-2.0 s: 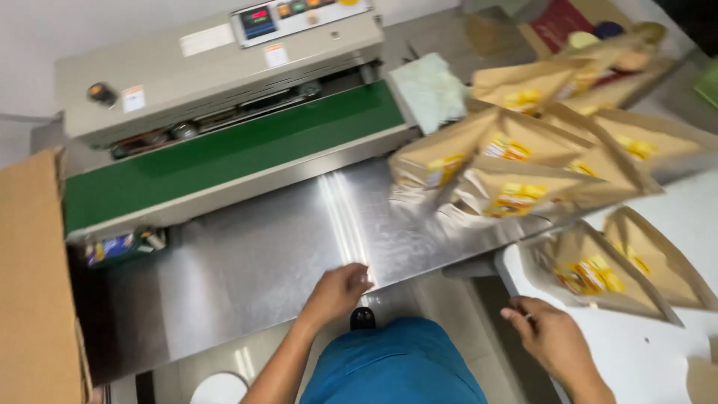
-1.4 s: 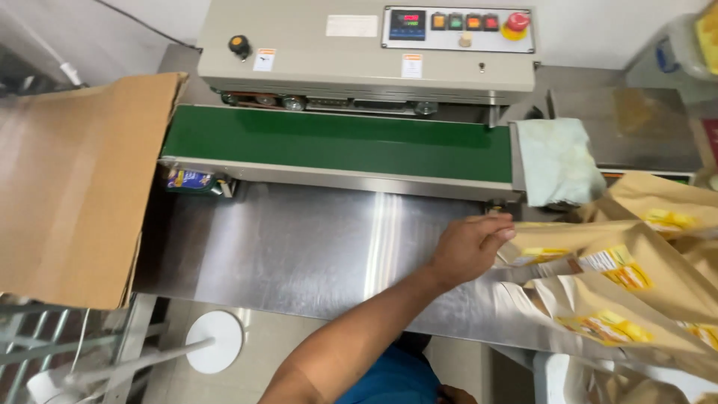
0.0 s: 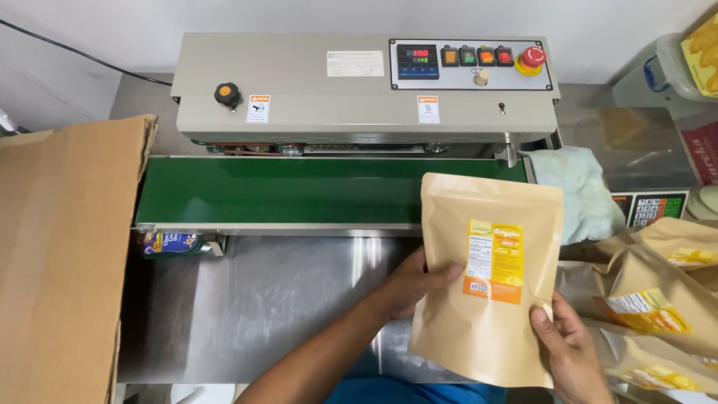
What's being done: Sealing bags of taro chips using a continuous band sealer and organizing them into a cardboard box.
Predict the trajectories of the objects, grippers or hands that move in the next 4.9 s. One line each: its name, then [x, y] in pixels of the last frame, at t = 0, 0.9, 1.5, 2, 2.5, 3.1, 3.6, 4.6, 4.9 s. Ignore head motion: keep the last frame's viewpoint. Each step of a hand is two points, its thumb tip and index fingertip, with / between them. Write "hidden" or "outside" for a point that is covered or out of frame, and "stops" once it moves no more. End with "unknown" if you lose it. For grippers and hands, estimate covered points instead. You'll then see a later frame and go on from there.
kraft paper pouch of taro chips: [488, 278] [500, 220] [481, 214] [469, 213] [457, 213] [442, 213] [429, 214] [378, 214] [378, 214]
kraft paper pouch of taro chips: [656, 368] [656, 368] [656, 368] [656, 368] [656, 368] [656, 368] [656, 368] [647, 358] [562, 372]
left hand: [460, 272]/[469, 250] [480, 210]/[477, 199] [464, 208]/[455, 196] [450, 238]/[438, 224] [438, 260]/[424, 239] [400, 253]/[412, 251] [388, 255]/[401, 253] [387, 357]/[392, 331] [459, 397]/[469, 325]
right hand: [536, 313]/[531, 282] [548, 234]/[544, 221] [530, 228]/[525, 213] [522, 242]/[523, 223] [513, 291]/[507, 267] [501, 295]/[500, 271] [490, 291]/[490, 268] [704, 378]/[702, 365] outside/[626, 393]

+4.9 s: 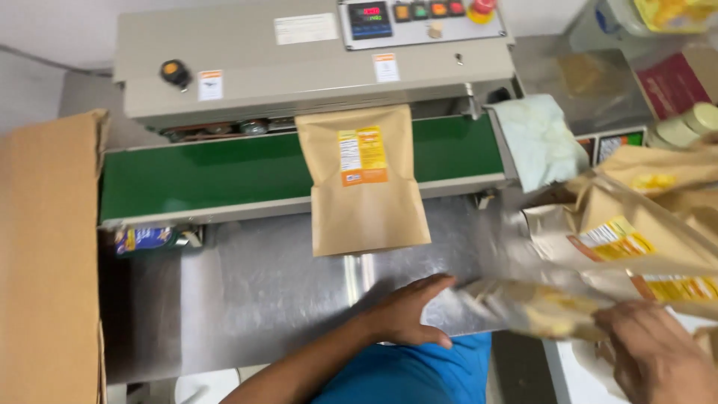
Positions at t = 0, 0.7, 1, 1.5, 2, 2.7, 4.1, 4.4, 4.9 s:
kraft paper pouch of taro chips: [541, 309] [483, 283] [490, 262] [489, 218] [474, 179] [445, 168] [418, 163] [408, 164] [388, 167]
left hand: [445, 345]/[450, 278] [431, 293]/[454, 312] [454, 276]/[466, 278] [464, 266]/[456, 232] [451, 225]/[423, 190] [436, 213]/[406, 182] [426, 220]/[387, 191] [420, 220]/[380, 193] [398, 228]/[370, 194]
right hand: [602, 335]/[598, 316] [573, 259]/[605, 238] [539, 300]/[506, 279] [528, 271]/[528, 243] [514, 227]/[515, 203] [493, 207]/[494, 181] [473, 196]/[478, 168] [468, 199]/[472, 169] [483, 212]/[461, 203]

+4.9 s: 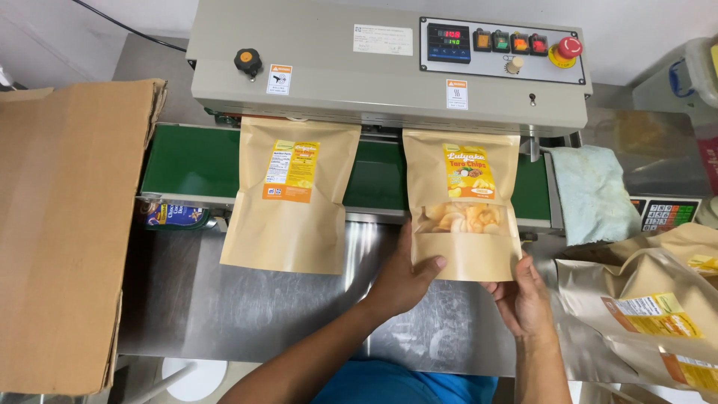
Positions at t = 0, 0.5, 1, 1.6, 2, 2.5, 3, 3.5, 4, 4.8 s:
kraft paper pouch of taro chips: [289, 194] [289, 194] [289, 194] [208, 206] [194, 204] [181, 201] [169, 196] [156, 192] [146, 191] [29, 231]
kraft paper pouch of taro chips: [463, 204] [446, 205] [285, 205] stops
left hand: [441, 258]/[413, 216] [427, 260]/[417, 219] [244, 274]/[271, 236] [202, 253]/[212, 233] [195, 245]/[198, 233] [178, 241]/[181, 231] [180, 239]/[169, 228] [162, 237]/[154, 223] [148, 239]/[143, 225] [2, 291]/outside
right hand: [527, 257]/[500, 241] [524, 257]/[486, 240] [478, 314]/[463, 311] [469, 312]/[462, 312] [470, 312]/[462, 312] [470, 312]/[462, 312] [469, 311]/[462, 313] [468, 312]/[462, 313] [468, 313]/[461, 314] [470, 306]/[461, 308]

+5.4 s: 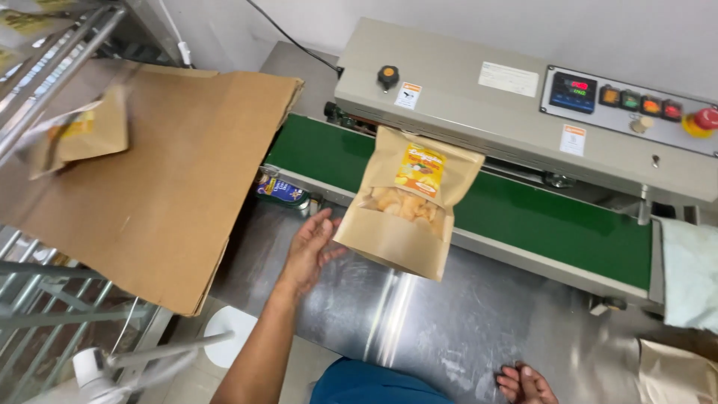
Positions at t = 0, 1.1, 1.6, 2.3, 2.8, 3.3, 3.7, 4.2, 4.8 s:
kraft paper pouch of taro chips: [679, 376] outside [582, 393] [642, 290] [644, 265] [622, 255] [613, 251] [594, 246] [552, 242]
left hand: [328, 224]/[330, 211] [493, 394]/[504, 342] [493, 369]/[524, 371] [576, 295]/[580, 275] [585, 271]/[590, 254] [571, 263]/[566, 242] [569, 266]/[558, 242] [550, 272]/[534, 258] [317, 249]/[319, 257]
right hand: [526, 367]/[517, 365] outside outside [640, 342]/[628, 322] [658, 308]/[641, 290] [639, 291]/[622, 275] [627, 289]/[611, 273] [624, 310]/[597, 292] [622, 367]/[586, 323]

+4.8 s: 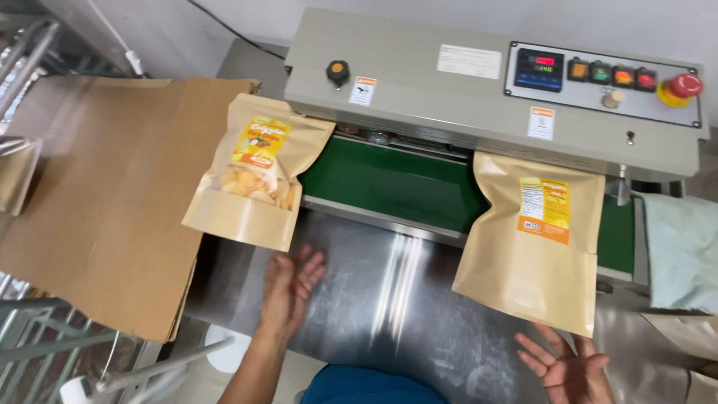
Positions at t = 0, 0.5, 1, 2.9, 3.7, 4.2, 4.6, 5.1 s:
kraft paper pouch of taro chips: [256, 172] [241, 169] [229, 165] [64, 129] stops
kraft paper pouch of taro chips: hidden hidden hidden hidden outside outside outside [559, 392]
left hand: [284, 260]/[288, 267] [205, 209]/[222, 203] [223, 208]/[224, 200] [339, 230]/[337, 214] [335, 251]/[372, 253] [393, 355]/[401, 344] outside/[542, 383] [487, 381]/[509, 390]
right hand: [602, 355]/[567, 309] [577, 357]/[539, 324] [555, 355]/[523, 329] [541, 354]/[516, 336] outside outside outside outside

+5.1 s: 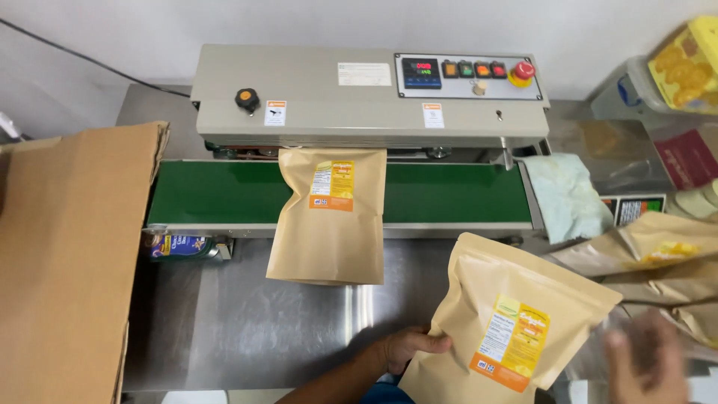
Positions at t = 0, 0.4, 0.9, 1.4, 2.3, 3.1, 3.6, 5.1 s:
kraft paper pouch of taro chips: [330, 215] [330, 215] [330, 215] [330, 215] [330, 215] [330, 215] [330, 215] [176, 214]
kraft paper pouch of taro chips: [505, 331] [509, 285] [502, 229] [497, 221] [481, 214] [455, 211] stops
left hand: [447, 342]/[467, 344] [469, 281]/[470, 279] [472, 229]/[473, 219] [466, 216]/[466, 209] [457, 220]/[454, 209] [389, 287]/[391, 271] [196, 295]/[208, 270] [168, 258]/[156, 261]
right hand: [608, 335]/[633, 311] [530, 323]/[526, 295] [535, 240]/[522, 225] [528, 223]/[517, 216] [513, 218]/[496, 208] [521, 280]/[501, 265] [497, 325]/[484, 325] [495, 317]/[483, 320]

